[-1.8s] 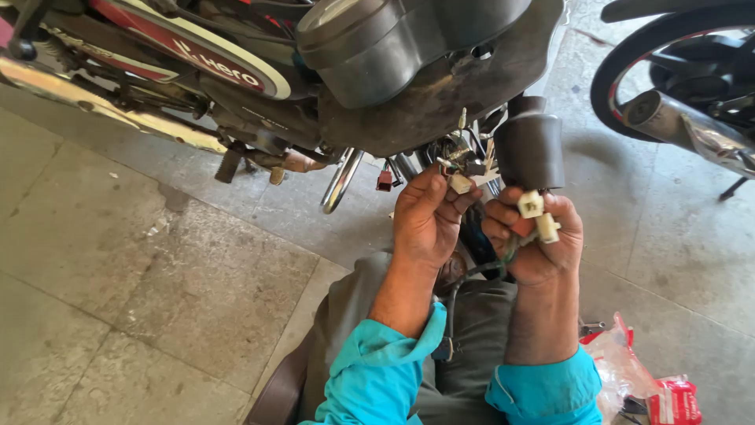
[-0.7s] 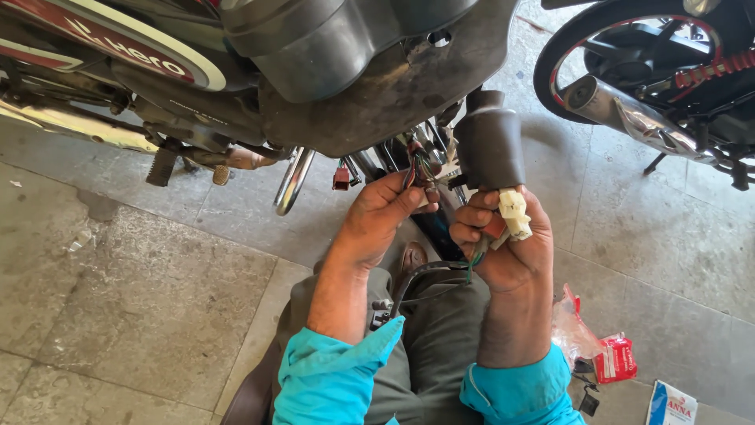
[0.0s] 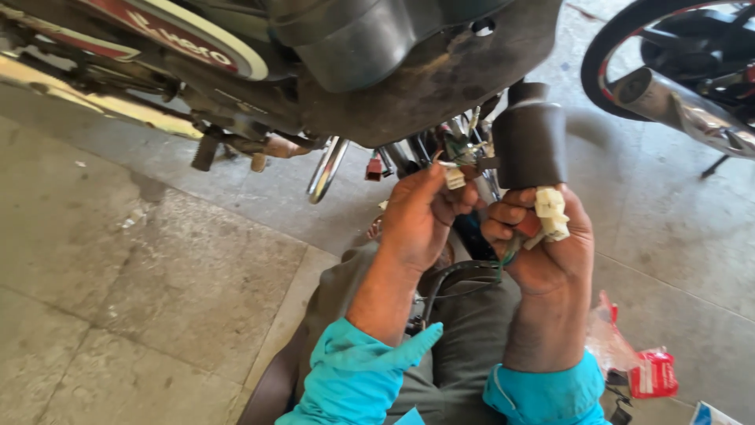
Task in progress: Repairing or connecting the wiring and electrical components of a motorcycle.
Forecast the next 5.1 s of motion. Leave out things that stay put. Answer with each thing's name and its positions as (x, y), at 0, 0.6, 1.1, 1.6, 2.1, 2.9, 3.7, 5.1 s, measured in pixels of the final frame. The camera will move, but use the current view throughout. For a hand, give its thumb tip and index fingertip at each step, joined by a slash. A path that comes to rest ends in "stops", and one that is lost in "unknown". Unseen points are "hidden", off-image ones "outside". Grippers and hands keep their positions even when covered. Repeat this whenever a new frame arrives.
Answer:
black rubber boot with wiring harness: (530, 143) (518, 142) (523, 143) (522, 145) (520, 147) (515, 145) (511, 158) (515, 167)
bundle of coloured wires with connectors: (451, 165) (431, 167) (446, 165) (442, 167) (441, 166) (449, 165) (461, 162) (467, 172)
left hand: (432, 167)/(463, 173) (453, 181)/(452, 152) (443, 170)/(461, 155) (452, 176)/(455, 157) (452, 176)/(451, 164) (448, 174)/(446, 189) (453, 178)/(453, 165) (463, 193)/(475, 183)
right hand: (567, 188)/(542, 194) (515, 193)/(509, 177) (506, 183)/(516, 168) (506, 180)/(515, 167) (497, 181)/(511, 168) (497, 183)/(497, 175) (487, 190)/(482, 174) (483, 198)/(487, 173)

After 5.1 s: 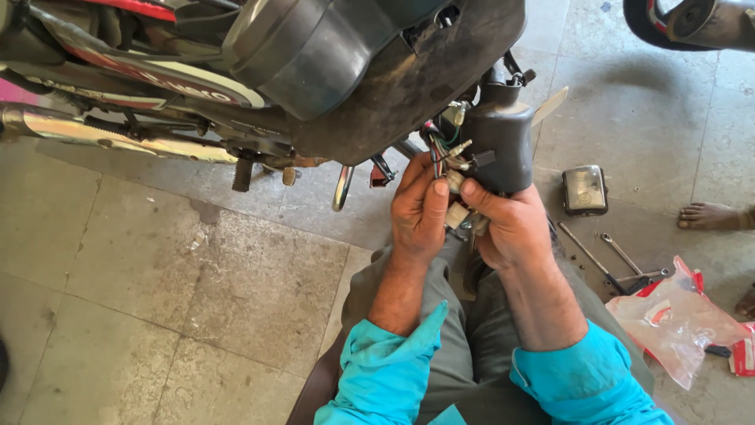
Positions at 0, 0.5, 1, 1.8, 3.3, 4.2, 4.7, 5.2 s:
bundle of coloured wires with connectors: (445, 159) (445, 165) (433, 167) (423, 175) (432, 165) (428, 167) (422, 167) (411, 156)
left hand: (443, 184)/(459, 168) (446, 186)/(457, 162) (394, 158)/(421, 153) (416, 164)/(427, 160) (445, 185)/(437, 136) (442, 184)/(438, 136) (447, 174)/(431, 154) (437, 171)/(410, 168)
right hand: (467, 184)/(470, 155) (491, 181)/(487, 150) (507, 173)/(482, 165) (533, 167)/(495, 187) (510, 201)/(495, 182) (503, 206)/(492, 182) (497, 201)/(486, 174) (482, 193)/(478, 176)

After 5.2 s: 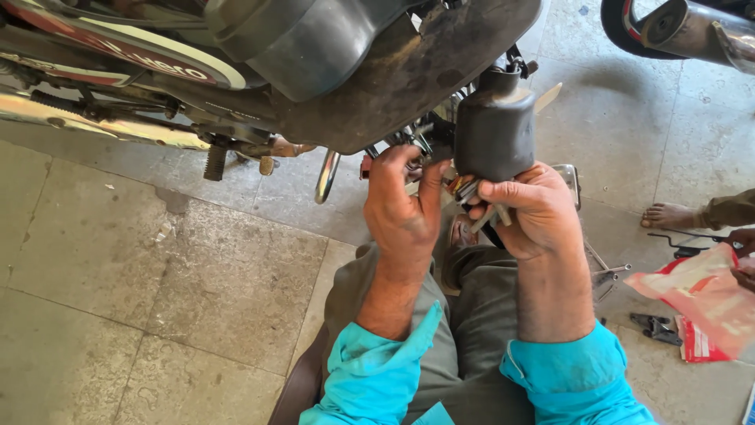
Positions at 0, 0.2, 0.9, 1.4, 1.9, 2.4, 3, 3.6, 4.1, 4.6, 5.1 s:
black rubber boot with wiring harness: (494, 132) (499, 129) (500, 125) (501, 128) (498, 128) (498, 125) (499, 128) (498, 129) (516, 122) (506, 130) (500, 131)
bundle of coloured wires with connectors: (415, 144) (419, 141) (428, 139) (431, 145) (434, 145) (435, 146) (443, 149) (439, 145) (444, 153) (440, 152) (436, 147)
left hand: (442, 160)/(414, 156) (434, 164)/(430, 139) (443, 177)/(448, 150) (452, 177)/(454, 154) (453, 176)/(455, 158) (440, 181)/(454, 151) (460, 177)/(461, 166) (448, 183)/(445, 170) (442, 196)/(444, 172) (443, 177)/(441, 155) (439, 169)/(438, 148)
right hand: (486, 185)/(481, 167) (489, 177)/(488, 162) (487, 168)/(494, 154) (484, 173)/(489, 151) (482, 172)/(488, 151) (487, 167)/(483, 153) (486, 169)/(488, 152) (490, 174)/(488, 169) (520, 167)/(504, 159) (508, 172)/(487, 164) (522, 166)/(492, 169)

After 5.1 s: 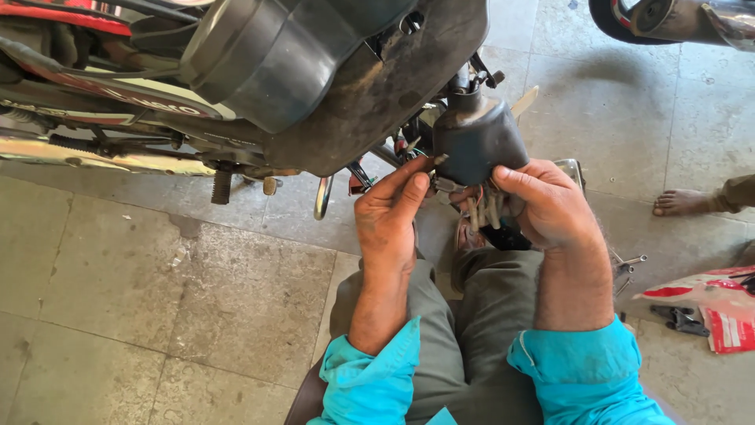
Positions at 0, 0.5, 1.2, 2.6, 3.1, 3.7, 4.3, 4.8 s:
bundle of coloured wires with connectors: (418, 159) (405, 160) (400, 162) (408, 166) (394, 168) (390, 165) (398, 179) (404, 185)
left hand: (422, 180)/(421, 159) (416, 183)/(404, 161) (407, 177)/(376, 148) (391, 163)/(397, 151) (399, 182)/(391, 153) (380, 194)/(393, 173) (400, 203)/(408, 193) (398, 212)/(404, 199)
right hand: (502, 172)/(474, 177) (488, 194)/(467, 182) (483, 194)/(466, 182) (517, 183)/(499, 189) (501, 185)/(482, 182) (472, 215)/(467, 181) (467, 215)/(458, 200) (475, 209)/(453, 204)

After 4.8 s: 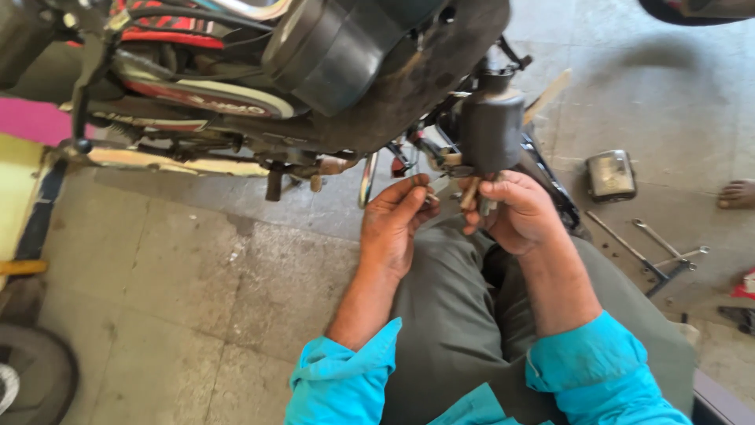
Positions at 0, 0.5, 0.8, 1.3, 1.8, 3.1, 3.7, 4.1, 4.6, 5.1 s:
black rubber boot with wiring harness: (491, 129) (494, 128) (486, 127) (488, 130) (488, 129) (488, 134) (481, 133) (471, 134) (472, 134) (479, 136)
bundle of coloured wires with connectors: (422, 168) (421, 167) (419, 165) (413, 165) (415, 163) (419, 165) (408, 160) (404, 163) (404, 164) (411, 167)
left hand: (417, 192)/(423, 181) (419, 188)/(426, 186) (417, 189)/(421, 185) (419, 188)/(424, 185) (421, 186)/(426, 183) (432, 189)/(434, 186) (401, 189)/(403, 180) (391, 188)/(400, 179) (393, 190)/(406, 188) (409, 194)/(420, 186)
right hand: (489, 185)/(469, 183) (478, 187)/(471, 180) (467, 187)/(459, 185) (469, 180)/(463, 179) (458, 186)/(454, 183) (458, 188)/(460, 185) (474, 185)/(452, 181) (487, 180)/(449, 180) (477, 198)/(443, 180) (483, 202)/(464, 195)

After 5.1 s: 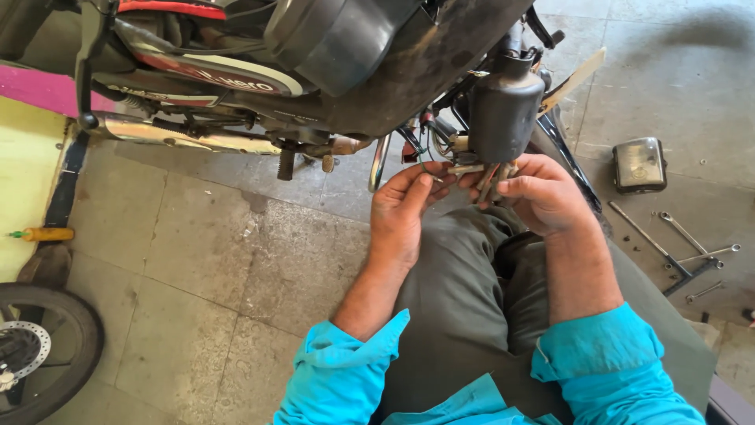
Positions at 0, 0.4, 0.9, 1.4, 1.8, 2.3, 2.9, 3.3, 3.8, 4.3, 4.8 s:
left hand: (426, 176)/(438, 169) (438, 181)/(433, 179) (422, 178)/(421, 175) (423, 180)/(424, 177) (425, 181)/(424, 178) (428, 185)/(431, 184) (435, 182)/(439, 177) (446, 181)/(448, 174) (445, 179)/(447, 169) stops
right hand: (505, 186)/(484, 179) (512, 185)/(489, 175) (504, 203)/(486, 180) (505, 194)/(488, 179) (494, 183)/(486, 175) (480, 194)/(483, 179) (484, 184)/(482, 169) (490, 177)/(484, 165) (488, 172)/(488, 161) (483, 172)/(487, 164) (476, 174)/(476, 164)

